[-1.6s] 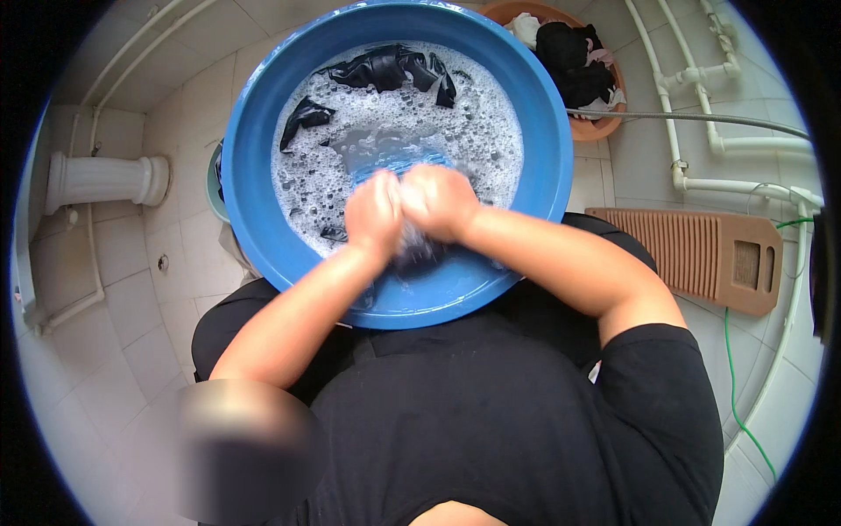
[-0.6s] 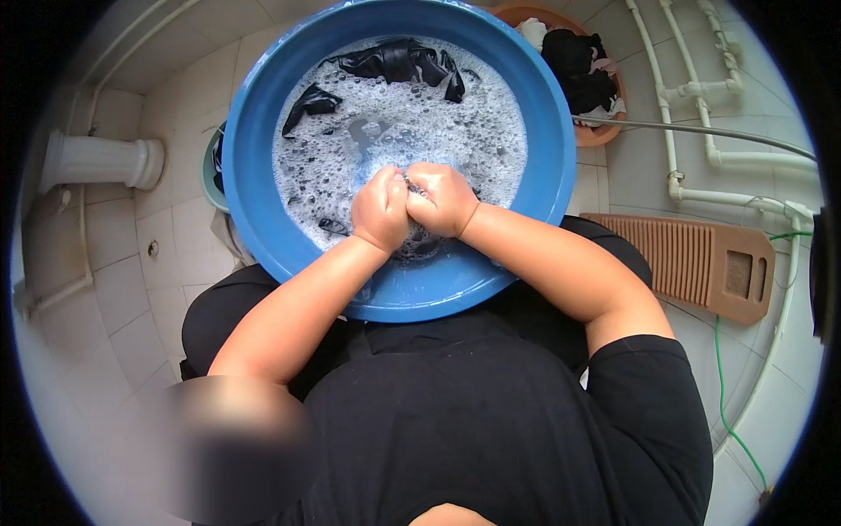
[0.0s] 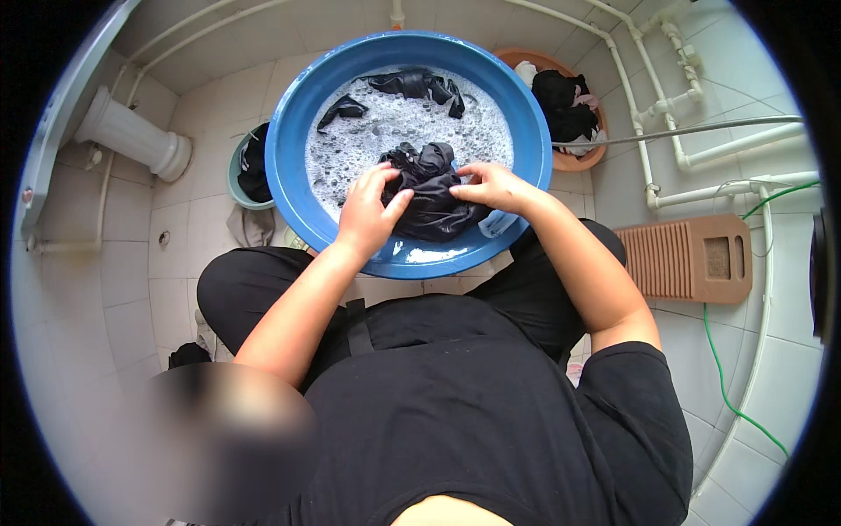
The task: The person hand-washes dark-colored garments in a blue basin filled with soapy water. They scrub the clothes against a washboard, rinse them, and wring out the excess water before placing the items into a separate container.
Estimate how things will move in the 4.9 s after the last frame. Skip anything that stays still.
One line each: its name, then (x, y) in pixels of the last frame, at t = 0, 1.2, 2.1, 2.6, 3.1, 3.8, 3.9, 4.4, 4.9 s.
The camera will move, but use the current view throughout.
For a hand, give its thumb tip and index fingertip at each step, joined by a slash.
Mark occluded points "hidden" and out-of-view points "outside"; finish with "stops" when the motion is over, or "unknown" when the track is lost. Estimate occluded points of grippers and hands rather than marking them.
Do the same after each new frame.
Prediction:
dark grey drawstring shorts: (428, 195) (387, 156) (415, 66) (412, 20) (399, 29) (408, 149) (409, 142) (413, 143) (411, 136)
left hand: (408, 195)/(395, 173) (376, 57)/(398, 21) (226, 3)/(211, 2) unknown
right hand: (452, 194)/(460, 175) (427, 158)/(437, 133) outside unknown

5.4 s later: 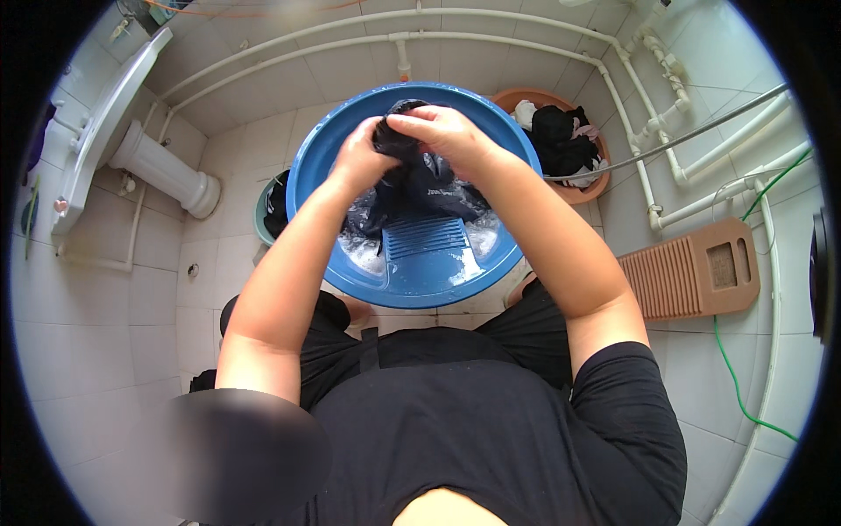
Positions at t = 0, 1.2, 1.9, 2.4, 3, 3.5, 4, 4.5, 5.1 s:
dark grey drawstring shorts: (415, 171) (385, 165) (414, 181) (402, 195) (423, 210) (420, 235) (339, 135) (306, 171) (276, 207)
left hand: (404, 155)/(390, 122) (357, 127)/(374, 116) (381, 169)/(414, 163) (357, 168)/(383, 159) (387, 187)/(412, 179) (405, 203)/(423, 207) (286, 141)/(311, 121) (272, 156)/(275, 158) (373, 215)/(369, 190)
right hand: (395, 120)/(389, 126) (424, 191)/(413, 198) (458, 141)/(423, 150) (420, 176)/(402, 190) (420, 182)/(406, 179) (400, 221)/(409, 215) (432, 147)/(438, 140) (436, 174)/(440, 162) (470, 184)/(475, 176)

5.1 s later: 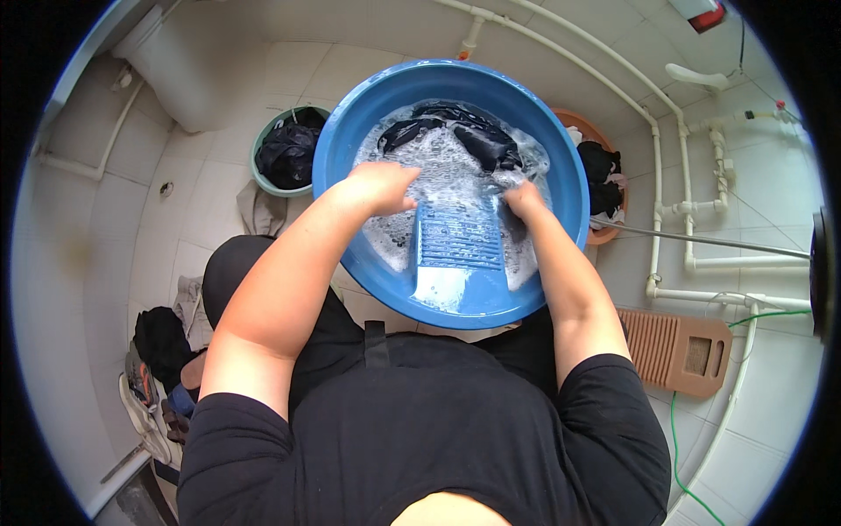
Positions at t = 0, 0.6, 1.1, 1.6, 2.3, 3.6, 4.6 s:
black drawstring shorts: (473, 139) (500, 127) (477, 156) (474, 190) (452, 214) (450, 239) (455, 229)
left hand: (415, 203)/(416, 170) (436, 177)/(443, 110) (454, 132)/(469, 123) (433, 165)/(445, 150) (445, 176)/(435, 175) (456, 223)/(452, 216) (455, 205)/(443, 199)
right hand: (505, 194)/(511, 186) (570, 81)/(577, 73) (539, 165)/(542, 158) (540, 161)/(505, 161) (464, 184)/(472, 180) (463, 238)/(470, 227) (468, 229)/(476, 211)

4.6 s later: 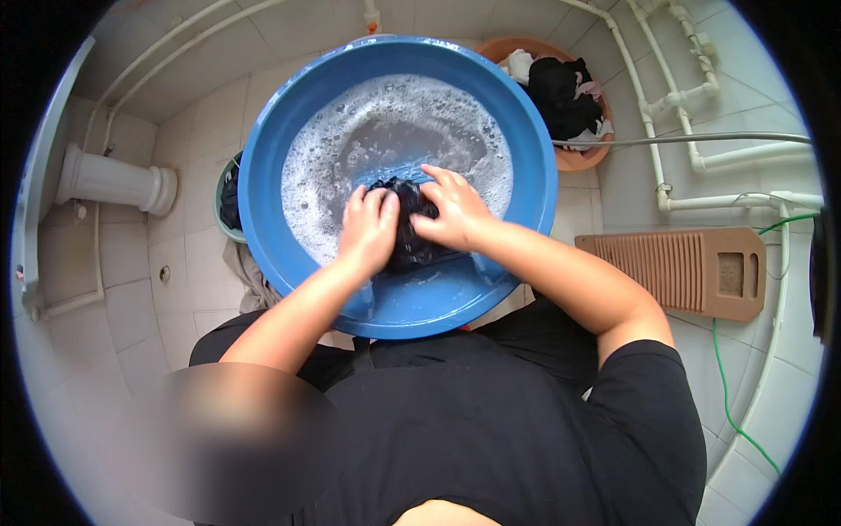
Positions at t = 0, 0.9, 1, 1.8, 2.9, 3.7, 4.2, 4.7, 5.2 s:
black drawstring shorts: (409, 221) (412, 246) (412, 243) (391, 213) (385, 195) (397, 176) (368, 187) (374, 189) (387, 185)
left hand: (393, 201)/(384, 195) (403, 198)/(402, 209) (402, 194)/(401, 206) (321, 184)/(339, 181) (266, 183)/(268, 181) (375, 239)/(373, 220) (303, 210)/(308, 194) (345, 214)/(347, 192) (384, 206)/(380, 192)
right hand: (417, 220)/(423, 194) (403, 221)/(416, 210) (403, 218)/(416, 209) (446, 223)/(436, 178) (482, 121)/(469, 111) (488, 116)/(484, 96) (431, 197)/(428, 170) (429, 260)/(424, 246) (451, 204)/(462, 180)

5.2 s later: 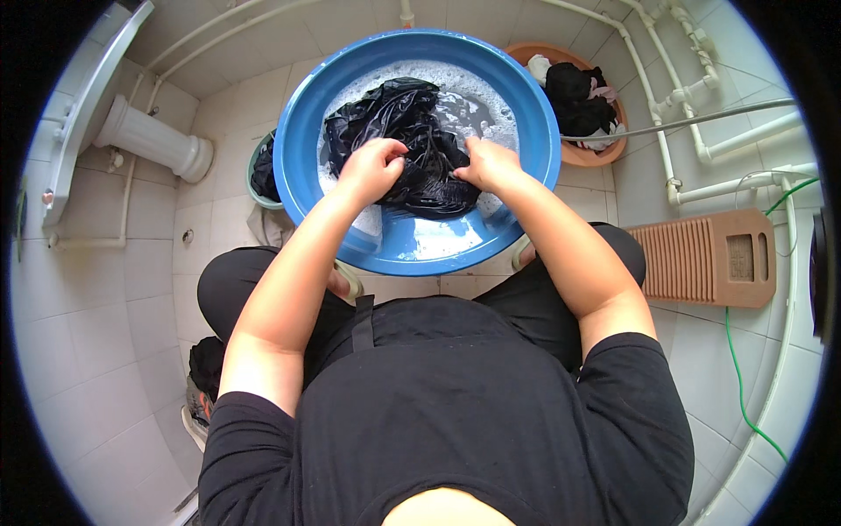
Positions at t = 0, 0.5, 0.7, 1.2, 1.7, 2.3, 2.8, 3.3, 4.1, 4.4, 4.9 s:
black drawstring shorts: (405, 147) (419, 140) (428, 144) (423, 157) (417, 154) (402, 178) stops
left hand: (400, 162)/(398, 152) (394, 179)/(398, 161) (358, 125)/(358, 118) (355, 166)/(340, 132) (339, 149)/(349, 145) (371, 249)/(373, 223) (397, 232)/(408, 221) (380, 246)/(420, 227) (412, 255)/(436, 251) (426, 274)/(449, 267) (438, 291)/(456, 279)
right hand: (461, 170)/(473, 151) (502, 97)/(502, 89) (497, 105)/(502, 94) (501, 141)/(490, 113) (507, 138)/(508, 129) (486, 178)/(498, 174) (462, 218)/(447, 210) (475, 224)/(460, 228) (469, 225)/(465, 210) (490, 166)/(482, 143) (499, 157)/(500, 149)

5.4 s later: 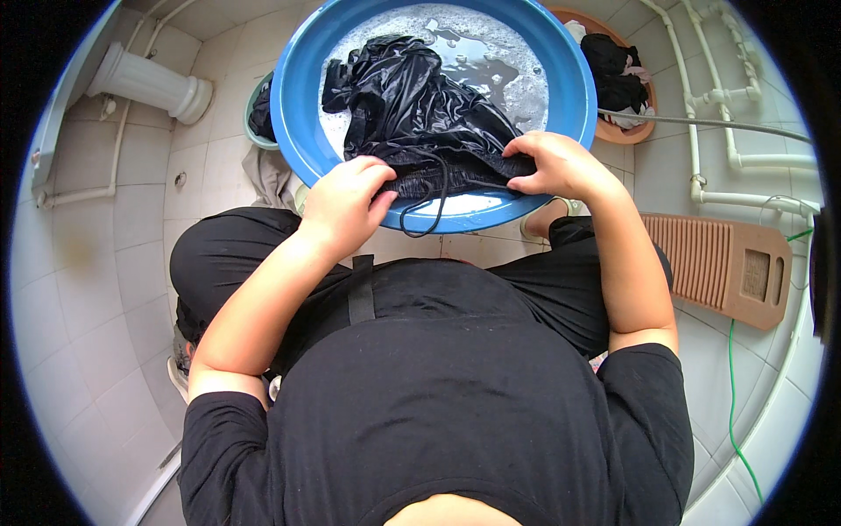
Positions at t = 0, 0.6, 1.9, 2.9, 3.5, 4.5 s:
black drawstring shorts: (418, 124) (410, 125) (425, 129) outside outside outside
left hand: (391, 195)/(392, 180) (378, 208)/(377, 187) (379, 213)/(388, 188) outside unknown
right hand: (519, 181)/(512, 152) (545, 172)/(538, 158) (555, 116)/(549, 106) outside unknown

